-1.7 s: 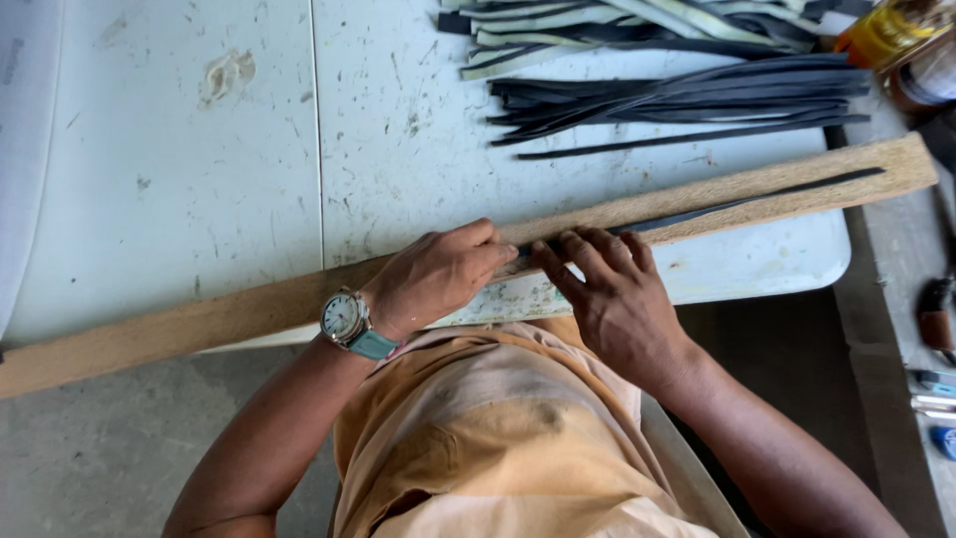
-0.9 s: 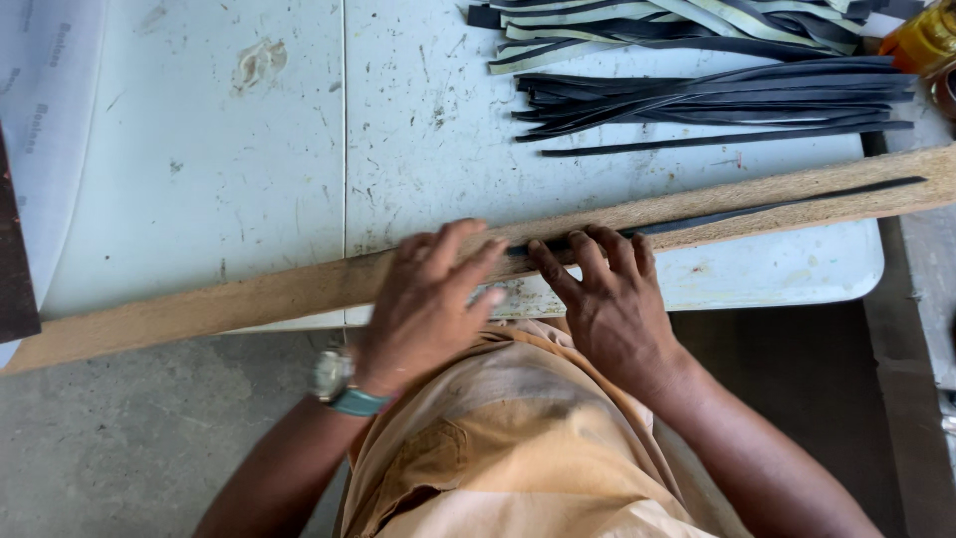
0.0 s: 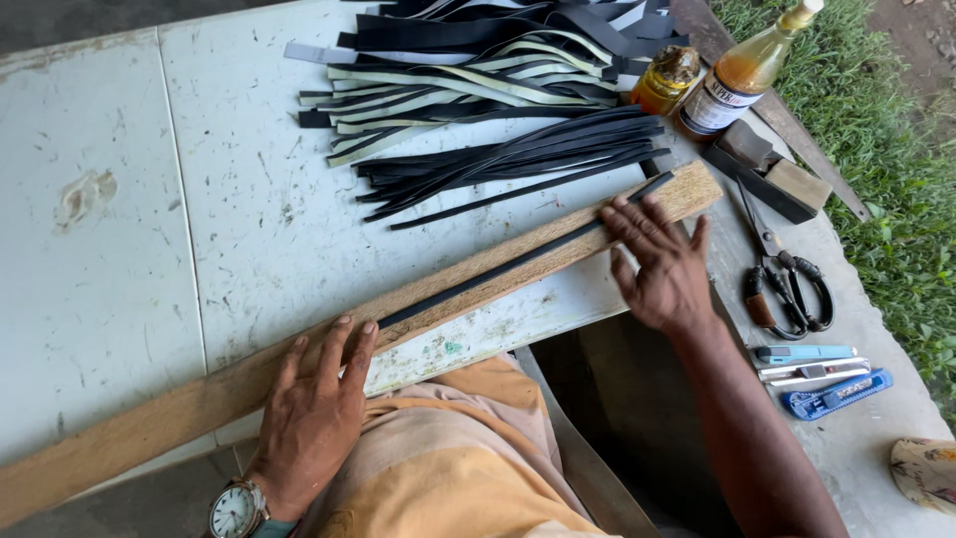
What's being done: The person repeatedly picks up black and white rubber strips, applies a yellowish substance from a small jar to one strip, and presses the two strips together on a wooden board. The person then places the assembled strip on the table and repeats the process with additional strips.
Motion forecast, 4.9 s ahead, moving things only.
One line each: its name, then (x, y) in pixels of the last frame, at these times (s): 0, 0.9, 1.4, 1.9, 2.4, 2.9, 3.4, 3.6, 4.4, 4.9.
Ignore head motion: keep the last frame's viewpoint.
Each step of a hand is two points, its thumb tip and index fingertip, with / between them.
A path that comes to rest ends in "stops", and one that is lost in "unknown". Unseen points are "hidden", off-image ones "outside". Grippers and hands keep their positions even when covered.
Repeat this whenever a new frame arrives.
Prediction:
thin black folded rubber strip: (526, 256) (554, 226) (546, 232) (529, 233) (555, 240) (425, 286) (547, 172) hidden hidden hidden
small glass jar of yellow glue: (659, 88) (659, 88) (659, 88) (659, 88) (659, 88) (659, 88) (659, 88) (656, 91) (624, 86) (576, 212)
glue-crusted brown jar lid: (677, 63) (677, 63) (677, 63) (677, 63) (677, 63) (677, 63) (677, 63) (674, 66) (646, 69) (583, 202)
left hand: (349, 386)/(368, 321) (470, 311)/(464, 269) (424, 326)/(418, 282) (376, 339)/(363, 308) (422, 311)/(422, 297) (258, 303)/(259, 291) (444, 231)/(450, 195) (534, 204)/(562, 155) (600, 157)/(584, 44) (596, 258)/(610, 223)
right hand: (615, 248)/(605, 204) (637, 211)/(639, 180) (645, 206)/(646, 171) (650, 204)/(652, 175) (548, 266)/(560, 206) (585, 287)/(577, 279) (671, 96)/(702, 15) (653, 99)/(661, 36) (637, 89)/(656, 28) (593, 221)/(604, 186)

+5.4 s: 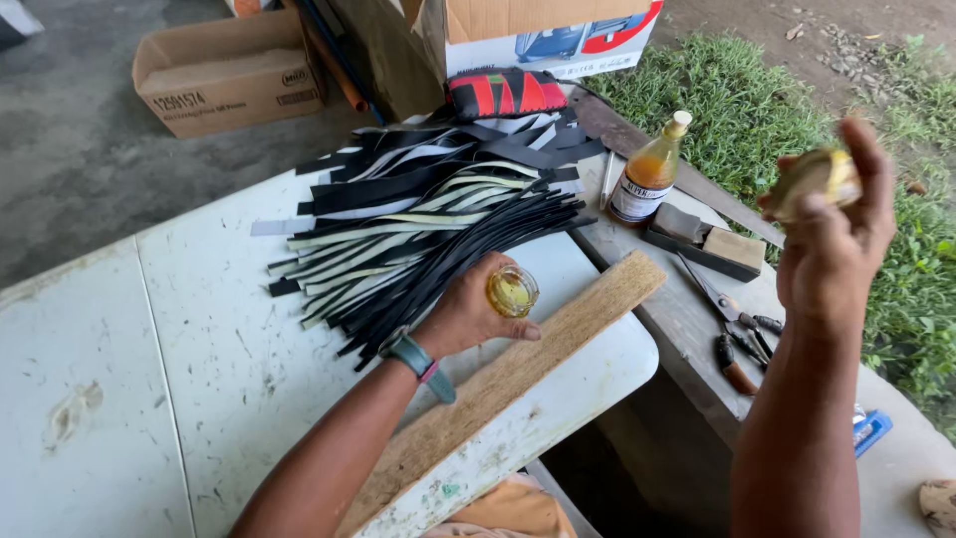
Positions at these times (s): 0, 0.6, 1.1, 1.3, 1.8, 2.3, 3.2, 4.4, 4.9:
small glass jar of yellow glue: (509, 293) (521, 285) (513, 280) (513, 280) (521, 288) (531, 275) (521, 255) stops
glue-crusted brown jar lid: (811, 184) (559, 258) (536, 250) stops
black and pale green rubber strip: hidden hidden hidden hidden hidden (426, 250) (313, 275) (497, 355) (488, 359)
bunch of black and pale green strips: (411, 224) (411, 224) (411, 224) (411, 224) (417, 217) (396, 271) (368, 270) stops
left hand: (536, 335)/(513, 275) (528, 321)/(502, 261) (396, 246)/(385, 197) (402, 256)/(375, 193) (363, 241)/(355, 221) (381, 269)/(366, 264) (286, 283)/(279, 277) (391, 447)/(370, 444) (363, 459)/(359, 451)
right hand: (778, 197)/(810, 139) (564, 287)/(557, 240) (553, 290)/(553, 227) (536, 302)/(536, 239) (519, 302)/(509, 243) (525, 303)/(532, 225) (343, 301)/(328, 269) (611, 256)/(596, 232) (623, 265)/(624, 254)

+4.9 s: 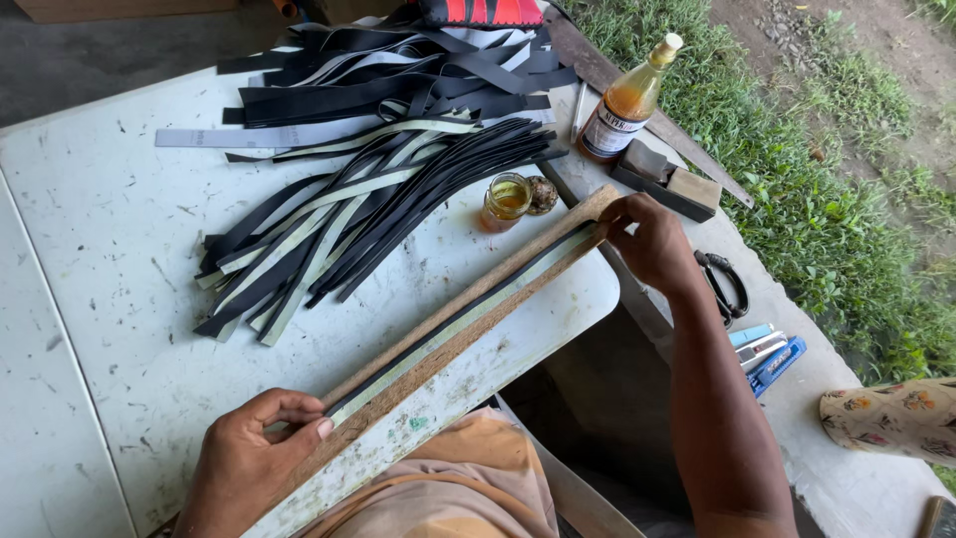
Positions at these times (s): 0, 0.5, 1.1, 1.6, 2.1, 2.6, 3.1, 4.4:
black and pale green rubber strip: (466, 318) (484, 308) (481, 312) (475, 311) (480, 316) stops
left hand: (328, 421)/(321, 412) (351, 405)/(340, 407) (362, 411)/(354, 405) (359, 408)/(352, 410) (363, 404)/(353, 408) (357, 411)/(349, 403) (362, 401)/(347, 394) (348, 419)/(342, 415)
right hand: (604, 230)/(607, 219) (613, 214)/(632, 184) (555, 212)/(513, 204) (543, 209)/(506, 209) (577, 224)/(522, 204) (590, 260)/(561, 183) (608, 262)/(579, 210) (550, 356)/(543, 258)

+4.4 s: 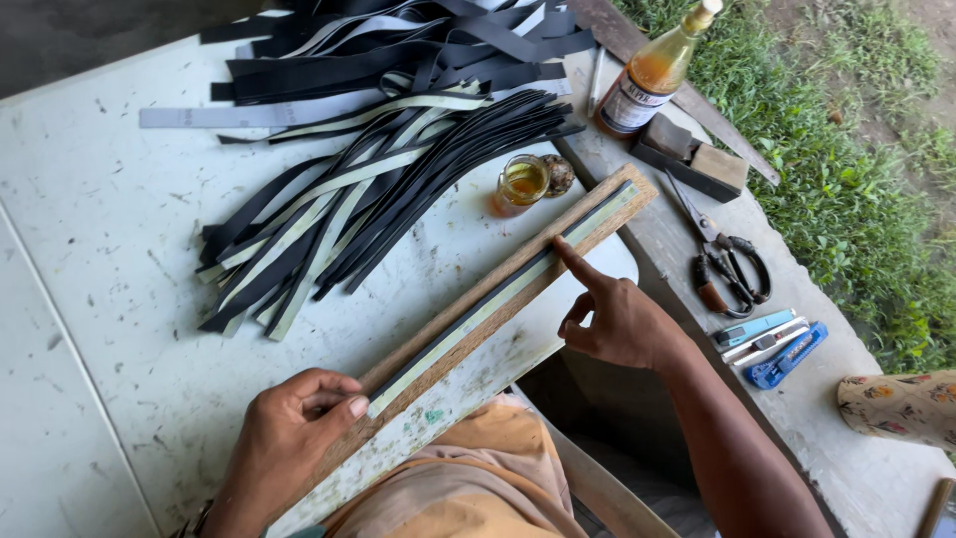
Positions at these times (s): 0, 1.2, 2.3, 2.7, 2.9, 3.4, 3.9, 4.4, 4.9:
black and pale green rubber strip: (500, 296) (492, 291) (492, 291) (492, 291) (492, 291) (484, 295) (493, 285) (508, 285) (416, 286)
left hand: (364, 400)/(355, 395) (333, 396)/(328, 383) (340, 406)/(332, 388) (332, 401)/(325, 384) (324, 402)/(319, 384) (360, 408)/(347, 388) (356, 411)/(353, 394) (366, 402)/(344, 365) (225, 359)/(196, 318)
right hand: (571, 332)/(564, 231) (462, 389)/(458, 347) (539, 358)/(536, 255) (458, 440)/(426, 323) (421, 458)/(381, 357) (529, 353)/(497, 279) (608, 252)/(589, 194) (628, 223)/(631, 154) (424, 303)/(349, 225)

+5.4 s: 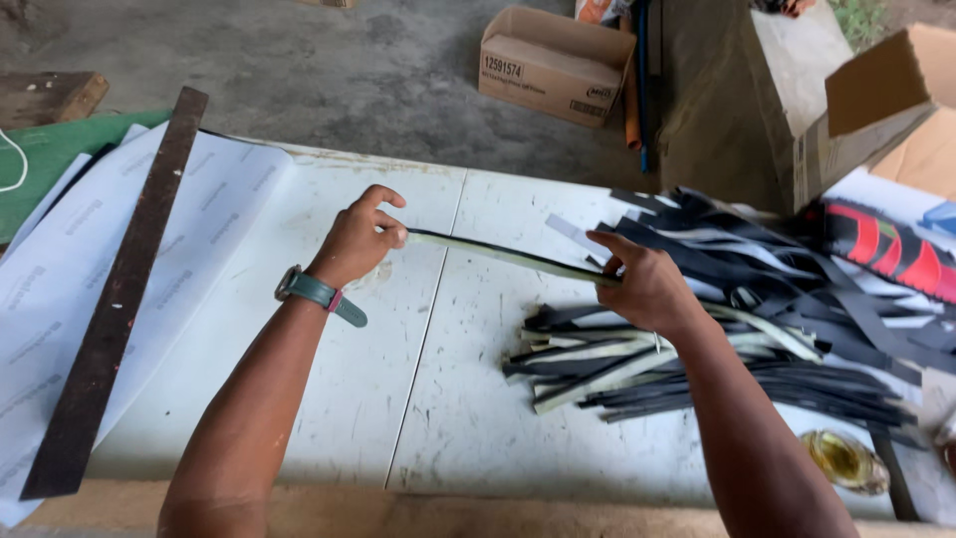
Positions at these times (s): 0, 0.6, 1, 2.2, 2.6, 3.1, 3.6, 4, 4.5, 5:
black and pale green rubber strip: (523, 259) (448, 201) (471, 204) stops
black and pale green rubber strip: hidden hidden hidden (705, 364) (765, 467) (794, 512) (777, 507) (776, 511) (767, 505) (765, 507)
left hand: (398, 233)/(396, 208) (336, 188)/(335, 168) (334, 197)/(338, 199) (698, 349)/(694, 347) (640, 433)/(646, 419) (619, 496)/(615, 486) (601, 492)/(595, 465) (598, 500)/(592, 469) (599, 494)/(590, 459) (594, 495)/(582, 458)
right hand: (606, 289)/(592, 231) (633, 253)/(639, 208) (690, 254)/(695, 214) (715, 378)/(717, 314) (930, 520)/(933, 460) outside outside (885, 439)/(834, 417) outside outside

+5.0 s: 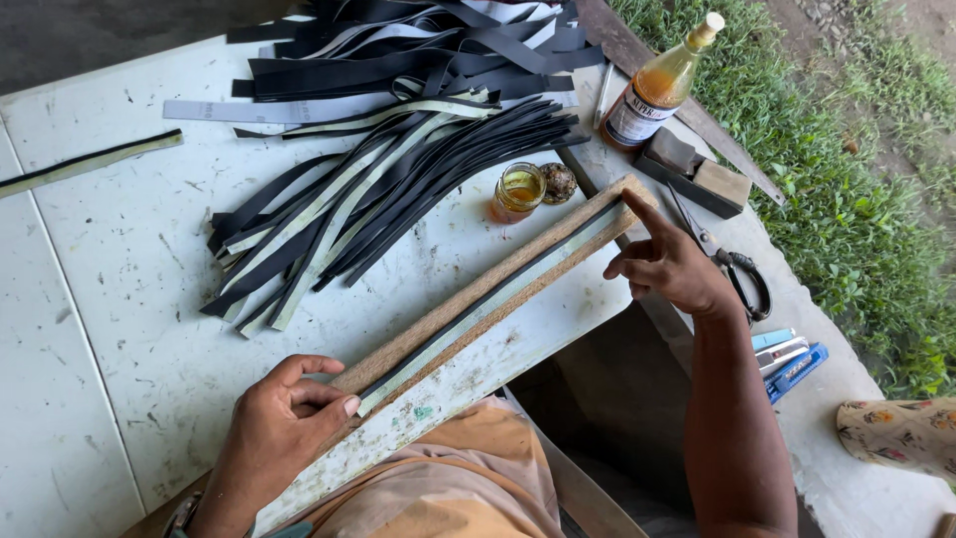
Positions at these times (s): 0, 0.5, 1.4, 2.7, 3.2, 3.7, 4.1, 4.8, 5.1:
black and pale green rubber strip: (496, 302) (497, 299) (489, 312) (491, 299) (485, 310) (482, 308) (479, 306) (463, 313) (474, 309)
left hand: (358, 398)/(338, 371) (352, 403)/(340, 372) (356, 409)/(349, 374) (345, 393)/(335, 367) (347, 398)/(337, 372) (343, 401)/(331, 372) (340, 399)/(329, 370) (326, 402)/(313, 373) (312, 396)/(301, 368)
right hand: (624, 270)/(628, 192) (610, 301)/(604, 212) (555, 213)/(521, 200) (548, 360)/(523, 260) (549, 228)/(541, 197) (534, 219)/(531, 197) (499, 399)/(495, 284) (416, 453)/(392, 355) (392, 460)/(356, 386)

